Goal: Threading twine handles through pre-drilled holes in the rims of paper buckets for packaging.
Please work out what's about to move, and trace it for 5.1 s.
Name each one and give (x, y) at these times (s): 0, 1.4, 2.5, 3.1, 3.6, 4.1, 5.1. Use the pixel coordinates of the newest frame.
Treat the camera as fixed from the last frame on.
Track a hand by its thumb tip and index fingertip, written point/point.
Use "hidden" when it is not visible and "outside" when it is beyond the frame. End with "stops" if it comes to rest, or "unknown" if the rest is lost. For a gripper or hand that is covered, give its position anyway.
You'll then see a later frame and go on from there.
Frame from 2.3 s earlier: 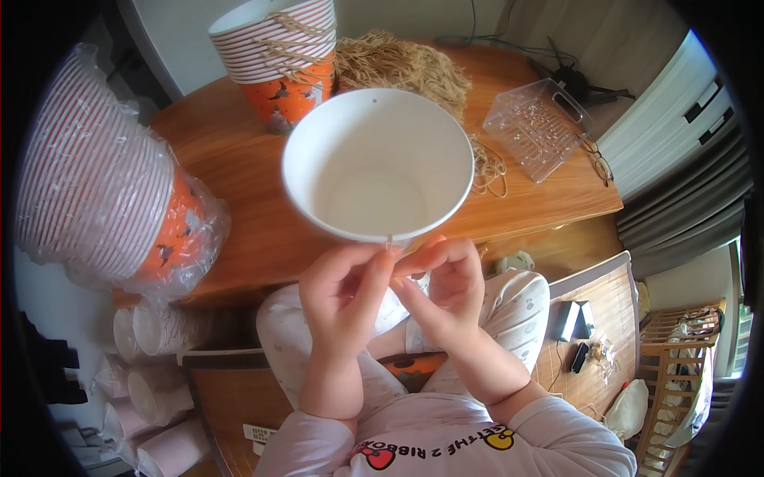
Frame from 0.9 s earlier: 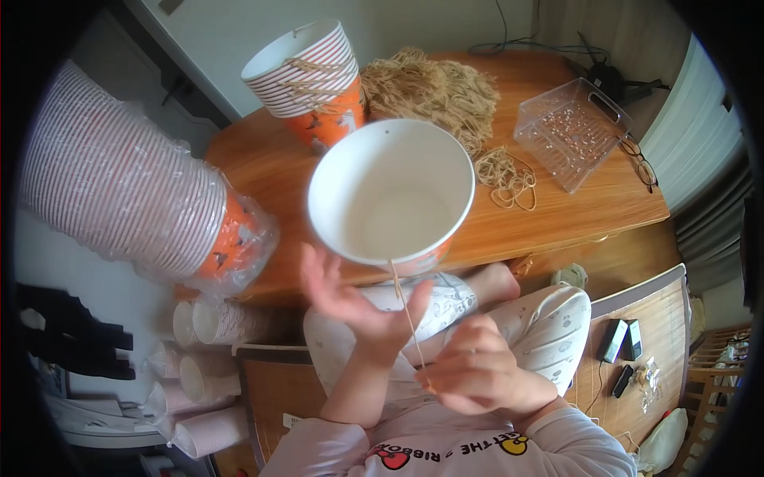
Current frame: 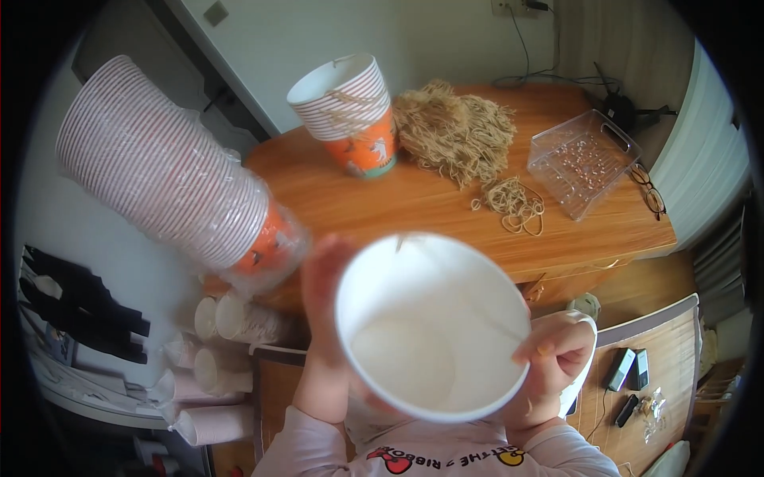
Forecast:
orange paper bucket: (430, 328) (424, 237) stops
piece of twine: (492, 322) (464, 267) (477, 268) (483, 267) (482, 267) (480, 267) (452, 241)
left hand: (340, 271)/(334, 243) (332, 322)/(355, 347) (416, 363)/(417, 356) (391, 318)/(385, 320) (400, 308)/(393, 310) (403, 310)/(393, 314) (414, 309)/(405, 306)
right hand: (537, 351)/(537, 354) (489, 314)/(494, 312) (414, 359)/(468, 352) (422, 360)/(471, 349) (426, 353)/(458, 350) (422, 357)/(445, 354) (415, 303)/(394, 286)

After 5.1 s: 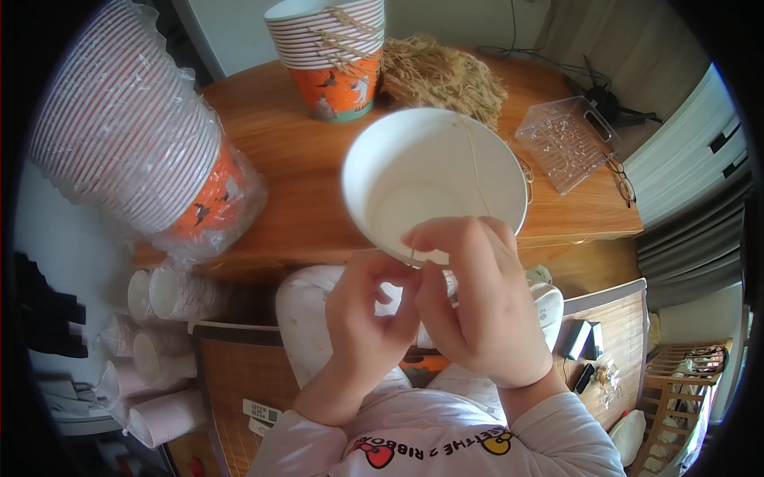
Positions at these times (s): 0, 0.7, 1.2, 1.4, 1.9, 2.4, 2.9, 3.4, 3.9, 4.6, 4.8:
piece of twine: (482, 197) (496, 229) (504, 225) (496, 227) (494, 228) (498, 224) (485, 211) stops
left hand: (417, 277)/(409, 274) (408, 282)/(413, 282) (413, 282)/(412, 275) (416, 288)/(414, 279) (409, 287)/(403, 272) (406, 295)/(400, 278) (397, 276)/(389, 266) (399, 279)/(390, 264) (392, 283)/(387, 269) stops
right hand: (438, 272)/(422, 248) (421, 308)/(442, 295) (422, 326)/(431, 313) (415, 327)/(419, 309) (419, 307)/(455, 288) (413, 303)/(426, 286) (405, 281)/(418, 261) (410, 286)/(419, 278) (414, 279)/(427, 271) (418, 276)/(422, 266) (418, 277)/(424, 274)

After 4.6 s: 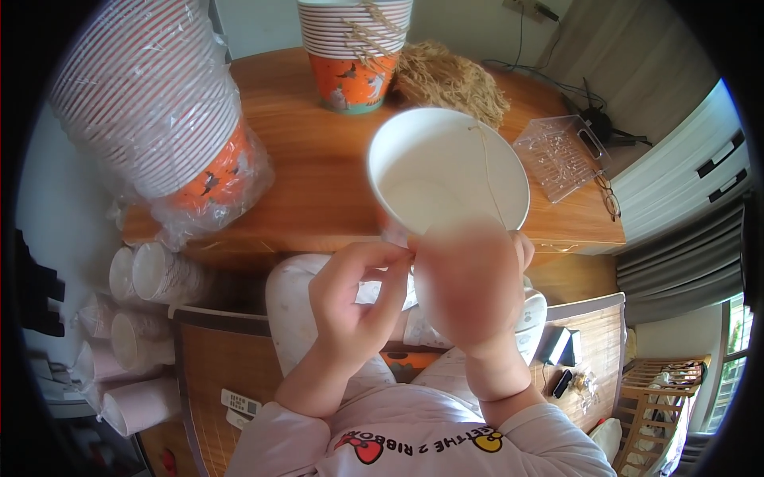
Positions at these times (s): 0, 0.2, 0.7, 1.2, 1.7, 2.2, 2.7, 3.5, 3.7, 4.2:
right hand: (429, 260)/(441, 246) (429, 261)/(443, 253) (425, 255)/(459, 256) (427, 257)/(469, 266) (428, 263)/(434, 252) (426, 267)/(424, 250) (430, 268)/(426, 249) (431, 264)/(451, 249) (431, 262)/(451, 249) (441, 271)/(430, 253)

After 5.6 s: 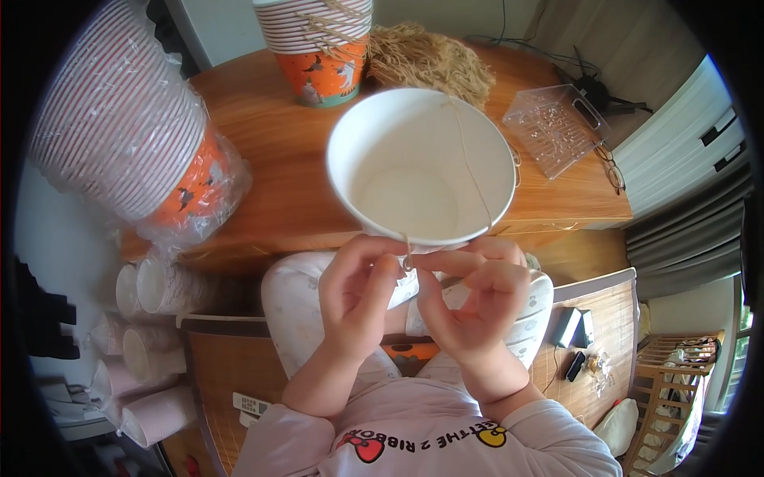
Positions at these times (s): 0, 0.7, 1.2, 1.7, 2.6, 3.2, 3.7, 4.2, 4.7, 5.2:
orange paper bucket: (420, 167) (417, 169) (416, 166) (413, 166) (401, 106) outside outside outside outside outside
piece of twine: (486, 209) (478, 205) (478, 209) (463, 212) hidden hidden hidden hidden hidden hidden
left hand: (392, 263)/(397, 252) (407, 269)/(402, 262) (398, 251)/(398, 259) (396, 273)/(396, 272) (320, 202)/(340, 172) outside outside/(265, 2) outside outside unknown
right hand: (428, 273)/(455, 273) (425, 270)/(460, 260) (429, 286)/(457, 273) (434, 302)/(443, 310) (472, 279)/(496, 264) (456, 257)/(465, 251) (465, 246)/(471, 241) (466, 246)/(472, 241) (467, 242)/(471, 240) (473, 231)/(473, 235)

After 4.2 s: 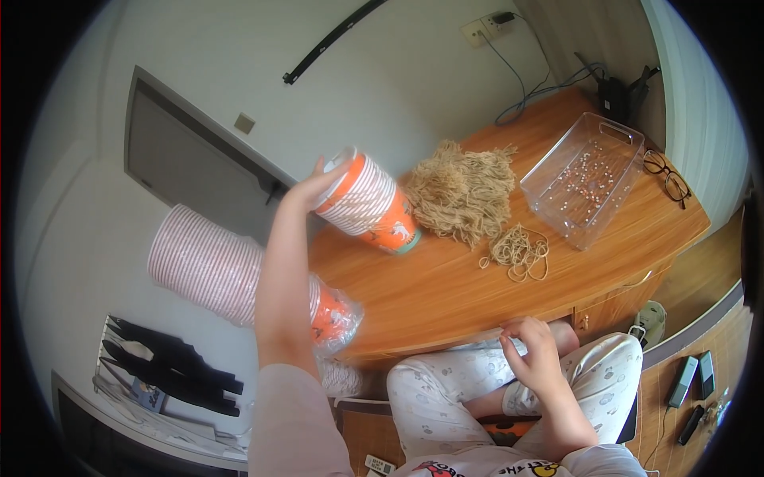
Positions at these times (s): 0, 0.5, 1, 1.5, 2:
orange paper bucket: hidden hidden (171, 237) (138, 228) (360, 240)
left hand: (353, 161)/(318, 164) (316, 166)/(280, 146) (160, 237)/(169, 238) (127, 205)/(122, 204) (319, 276)/(311, 257)
right hand: (505, 341)/(509, 337) (509, 337)/(513, 335) (516, 326)/(519, 329) (518, 325)/(523, 328) (518, 338)/(519, 338)

